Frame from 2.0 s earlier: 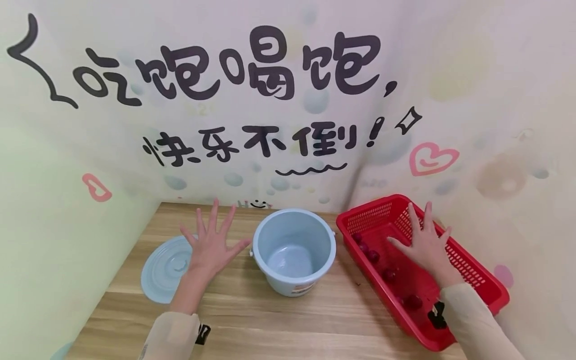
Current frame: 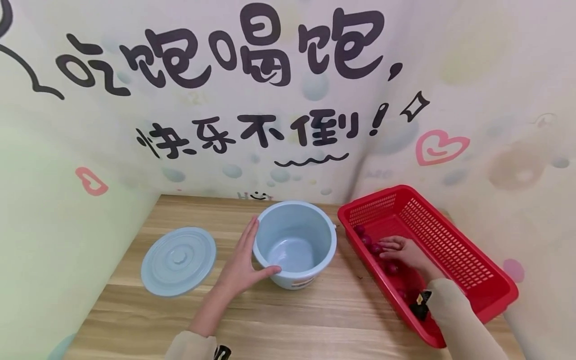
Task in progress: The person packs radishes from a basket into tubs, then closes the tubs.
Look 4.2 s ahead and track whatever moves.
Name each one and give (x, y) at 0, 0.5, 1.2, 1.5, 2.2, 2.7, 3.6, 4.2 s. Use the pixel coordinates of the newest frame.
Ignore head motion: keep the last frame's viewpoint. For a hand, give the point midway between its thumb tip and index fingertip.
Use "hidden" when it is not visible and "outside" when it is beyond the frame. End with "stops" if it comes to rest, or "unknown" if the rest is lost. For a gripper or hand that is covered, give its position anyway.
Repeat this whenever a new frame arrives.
small red radish: (377, 249) (378, 248) (386, 240) (386, 233) (373, 230) (361, 230) (336, 237) (311, 260)
right hand: (377, 246) (376, 245) (387, 236) (389, 230) (375, 228) (363, 225) (337, 232) (333, 231)

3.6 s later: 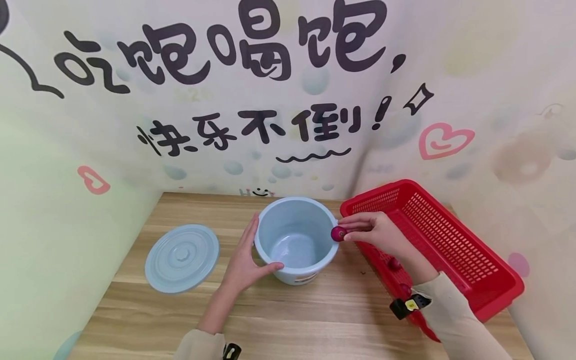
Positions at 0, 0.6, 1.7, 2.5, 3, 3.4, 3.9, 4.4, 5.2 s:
small red radish: (338, 233) (314, 256) hidden hidden hidden hidden hidden hidden hidden
right hand: (340, 228) (335, 227) (352, 222) (361, 219) (366, 218) (371, 218) (373, 221) (373, 225) (373, 229)

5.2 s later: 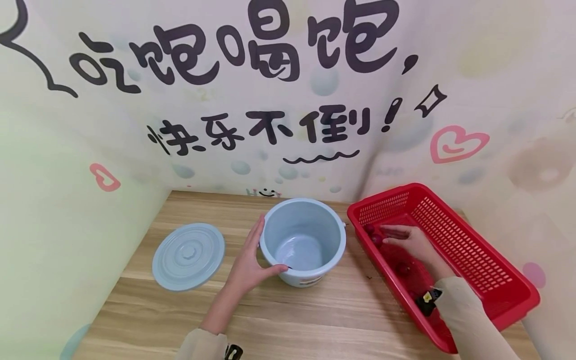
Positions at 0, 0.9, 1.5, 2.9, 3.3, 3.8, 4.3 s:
small red radish: (377, 241) (377, 241) (377, 240) (378, 240) (380, 237) (381, 232) (381, 227)

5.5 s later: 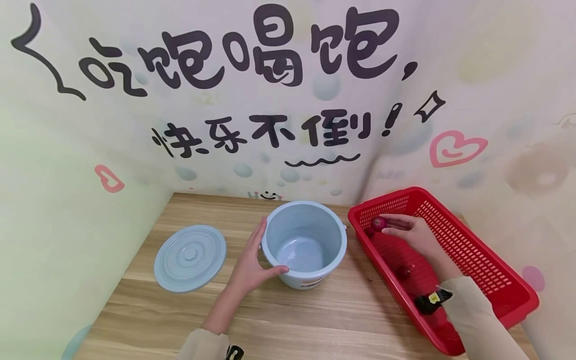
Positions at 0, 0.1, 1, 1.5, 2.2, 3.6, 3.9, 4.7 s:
small red radish: (379, 224) (379, 224) (374, 222) (368, 222) (358, 224) (292, 257) stops
right hand: (379, 223) (379, 223) (374, 221) (368, 221) (360, 221) (341, 226) stops

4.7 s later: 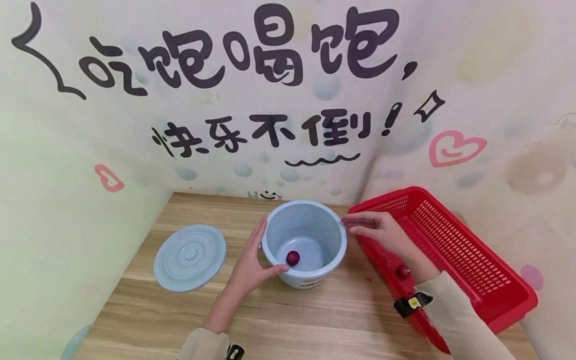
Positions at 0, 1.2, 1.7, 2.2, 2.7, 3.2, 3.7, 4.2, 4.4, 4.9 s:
right hand: (345, 223) (357, 223) (363, 225) (370, 227) (378, 228) (384, 231) (387, 234) (392, 241) (393, 242) (394, 246)

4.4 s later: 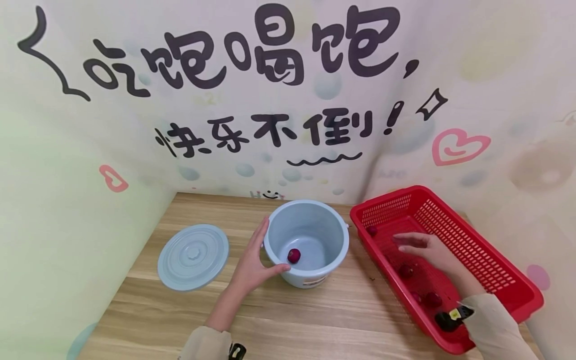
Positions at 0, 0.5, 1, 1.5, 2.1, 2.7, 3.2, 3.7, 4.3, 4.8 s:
right hand: (396, 241) (397, 245) (397, 249) (397, 252) (397, 266) (399, 269) (400, 270) (399, 266) (398, 261) (400, 258)

